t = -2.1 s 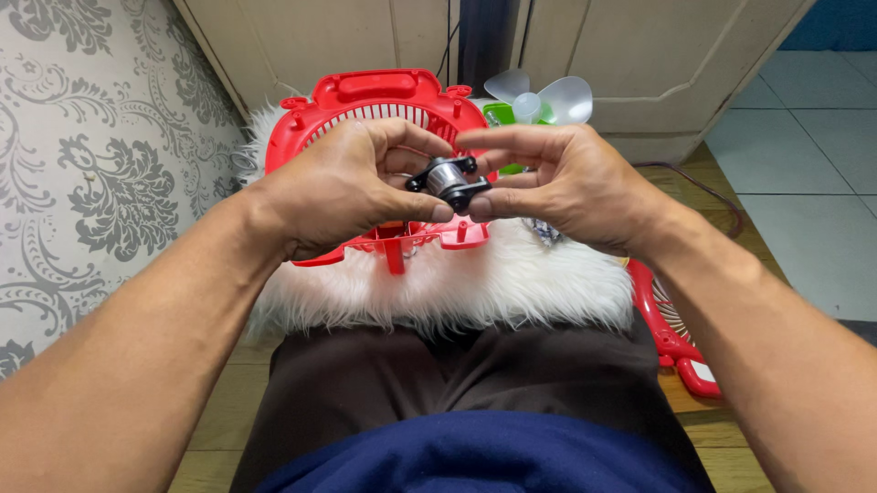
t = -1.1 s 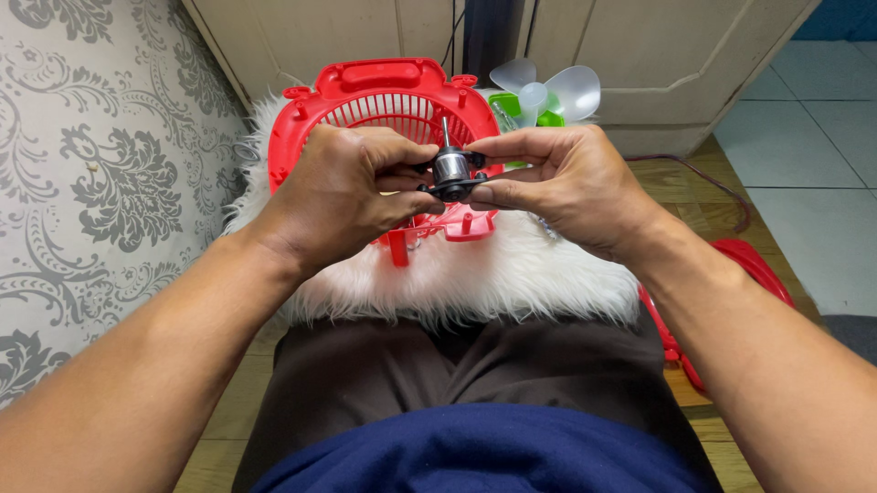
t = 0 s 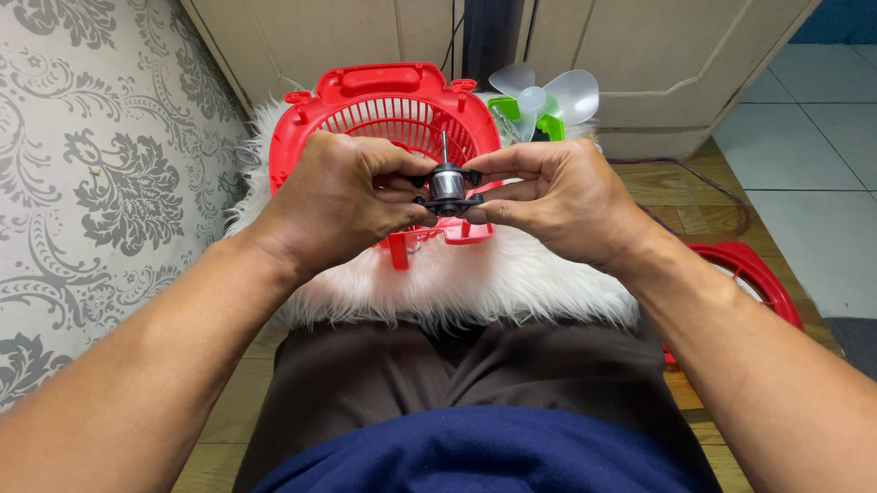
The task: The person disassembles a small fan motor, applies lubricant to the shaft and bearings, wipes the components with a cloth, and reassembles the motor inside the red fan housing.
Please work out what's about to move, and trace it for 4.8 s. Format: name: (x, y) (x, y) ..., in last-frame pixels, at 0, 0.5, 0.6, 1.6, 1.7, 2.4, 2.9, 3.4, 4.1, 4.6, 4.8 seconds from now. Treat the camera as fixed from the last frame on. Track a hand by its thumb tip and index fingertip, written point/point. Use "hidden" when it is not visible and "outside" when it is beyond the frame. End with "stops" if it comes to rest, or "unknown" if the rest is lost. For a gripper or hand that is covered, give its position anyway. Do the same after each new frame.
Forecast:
silver motor rotor with shaft and black bracket: (447, 185) (448, 186) (449, 189) (440, 160) (440, 162) (439, 168) (437, 164) (441, 165) (435, 170) stops
black bearing bracket: (448, 207) (448, 209) (445, 210) (422, 158) (423, 158) (423, 164) (418, 163) (424, 165) (418, 170) stops
left hand: (427, 211)/(437, 169) (434, 212)/(439, 172) (432, 213)/(441, 166) (411, 175)/(423, 147) (410, 174)/(423, 151) (412, 176)/(430, 158) (409, 168)/(427, 158) (406, 172)/(428, 163) (403, 178)/(424, 173) stops
right hand: (479, 207)/(467, 171) (479, 212)/(466, 174) (469, 216)/(466, 174) (474, 144)/(468, 162) (475, 155)/(465, 157) (476, 154)/(468, 168) (484, 166)/(476, 163) (489, 131)/(491, 192) (490, 105)/(494, 194) (483, 149)/(485, 176) (479, 138)/(493, 187)

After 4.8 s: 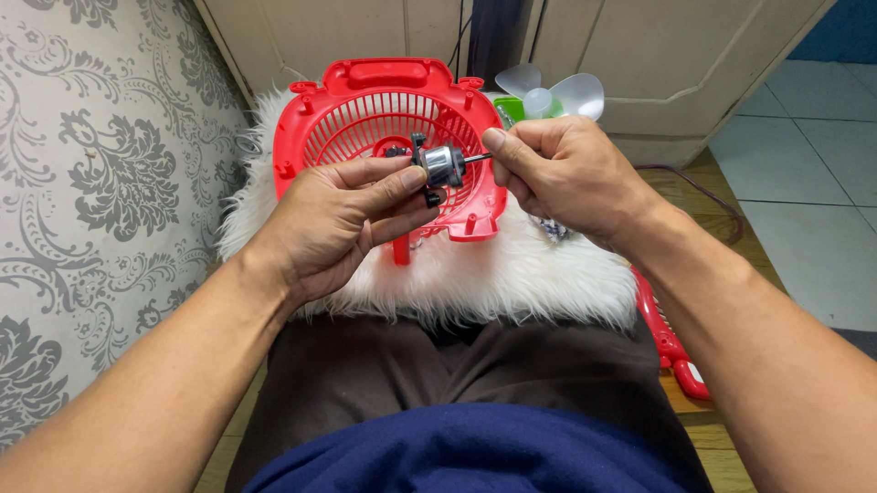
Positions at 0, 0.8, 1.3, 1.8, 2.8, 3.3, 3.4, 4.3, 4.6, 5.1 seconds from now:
silver motor rotor with shaft and black bracket: (440, 166) (442, 174) (476, 158) (444, 182) (527, 158) (516, 232) stops
black bearing bracket: (422, 167) (421, 177) (387, 175) (397, 187) (328, 140) (355, 171) (355, 171) (343, 136) (350, 146) (369, 145)
motor stator with yellow coil: hidden hidden (400, 188) (400, 188) (400, 188) (400, 188) (400, 188) (379, 147) (396, 93) (411, 92)
left hand: (406, 172)/(430, 168) (411, 176)/(435, 176) (383, 179)/(399, 174) (429, 166)/(439, 193) (357, 164)/(369, 169) (359, 177)/(366, 173) (356, 174)/(361, 170) (321, 129)/(322, 126) (340, 126)/(325, 122) (361, 125)/(358, 119)
right hand: (488, 137)/(500, 185) (456, 187)/(448, 173) (486, 170)/(478, 160) (458, 188)/(450, 178) (526, 173)/(536, 167) (528, 179)/(521, 167) (494, 158)/(491, 143) (389, 183)/(403, 151) (404, 91)/(394, 116) (428, 79)/(403, 111)

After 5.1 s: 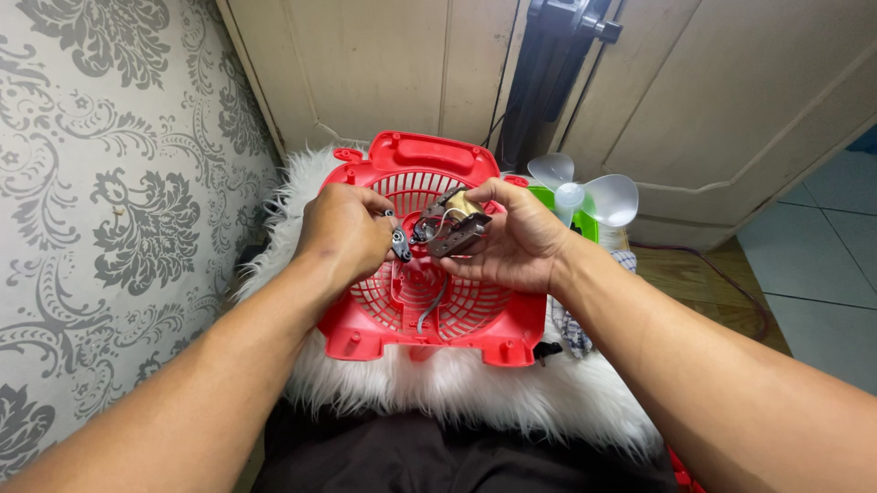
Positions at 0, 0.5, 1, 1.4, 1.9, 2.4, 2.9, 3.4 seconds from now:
black bearing bracket: (399, 240) (416, 201) (409, 233) (414, 232) (420, 231) (426, 230) (433, 230) (443, 201)
motor stator with yellow coil: (456, 226) (456, 222) (435, 235) (423, 243) (426, 253) (414, 269) (418, 249) (414, 239)
left hand: (393, 221)/(390, 212) (411, 191)/(407, 177) (405, 231)/(391, 219) (400, 235)/(401, 216) (412, 242)/(419, 239) (399, 248)/(406, 228) (430, 251)/(427, 252) (401, 217)/(418, 218)
right hand: (469, 193)/(438, 215) (458, 201)/(445, 215) (438, 243)/(424, 222) (423, 286)/(422, 218) (423, 288)/(419, 227) (440, 234)/(430, 238) (443, 218)/(432, 227) (452, 213)/(455, 199)

